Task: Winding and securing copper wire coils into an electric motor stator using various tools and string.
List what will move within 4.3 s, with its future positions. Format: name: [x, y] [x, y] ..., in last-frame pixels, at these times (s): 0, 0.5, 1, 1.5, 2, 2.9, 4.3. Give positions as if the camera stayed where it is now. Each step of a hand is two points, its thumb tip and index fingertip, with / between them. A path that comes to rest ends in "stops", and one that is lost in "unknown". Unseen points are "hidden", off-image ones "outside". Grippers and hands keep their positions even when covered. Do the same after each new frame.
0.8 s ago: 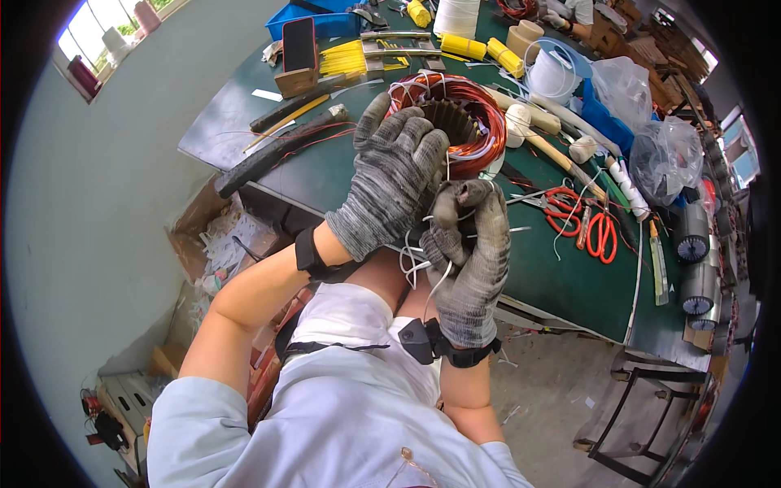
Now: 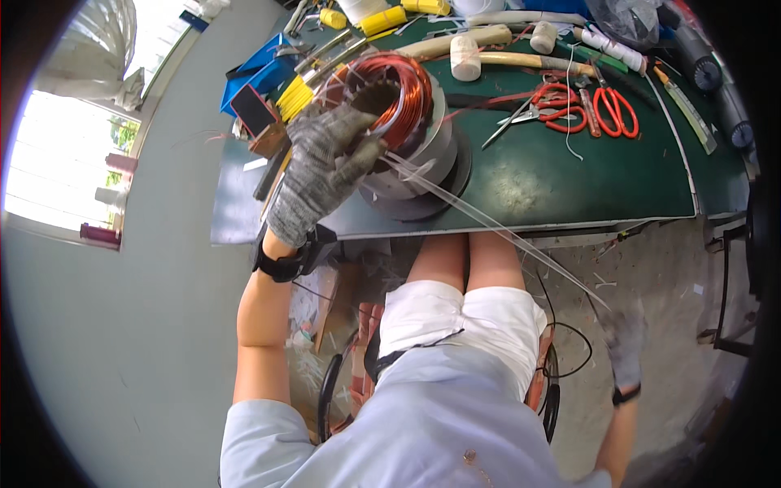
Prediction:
motor stator with copper coils: [397, 128] [396, 124] [381, 135] [401, 129] [394, 121] [387, 112] [414, 133]
white binding string: [488, 222] [422, 203] [412, 199] [465, 161] [535, 199] [408, 225] [429, 217]
metal lacing needle: hidden [456, 161] [466, 153] [476, 145] [449, 146] [379, 150] hidden
thin copper lead wires: [296, 182] [296, 182] [296, 182] [296, 182] [296, 182] [296, 182] [340, 191]
left hand: [377, 149]/[373, 127] [376, 154]/[382, 113] [396, 152]/[338, 43] [395, 148]/[387, 119] [405, 157]/[394, 124] [413, 155]/[401, 113] [369, 146]/[369, 132]
right hand: [605, 332]/[603, 316] [476, 184]/[474, 159] [397, 80]/[374, 52] [501, 159]/[501, 120] [660, 263]/[658, 253] [400, 160]/[384, 152] [339, 244]/[320, 223]

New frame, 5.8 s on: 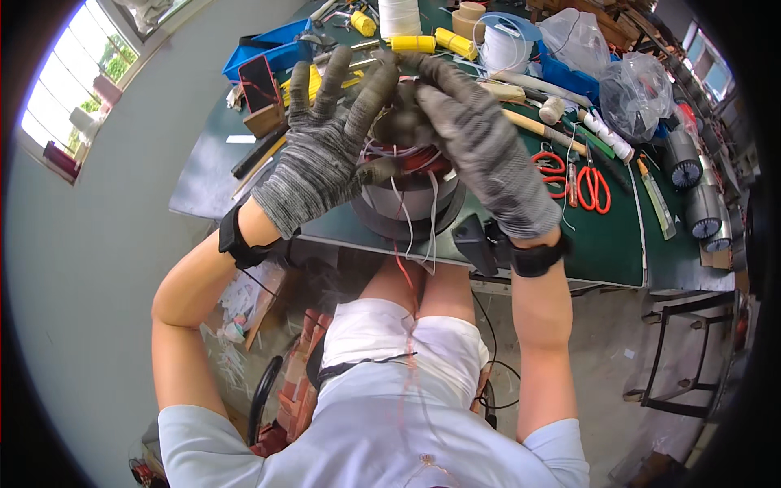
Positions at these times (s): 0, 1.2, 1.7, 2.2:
motor stator with copper coils: [406, 159] [405, 148] [388, 146] [402, 139]
white binding string: [421, 226] [450, 181] [424, 195] [396, 199]
metal lacing needle: hidden [473, 177] [449, 189] [427, 200]
left hand: [390, 168]/[394, 71] [402, 165]/[422, 139] [392, 177]/[406, 158] [409, 266]/[424, 241]
right hand: [428, 114]/[406, 83] [473, 176]/[464, 163] [438, 176]/[433, 121] [415, 206]/[403, 205]

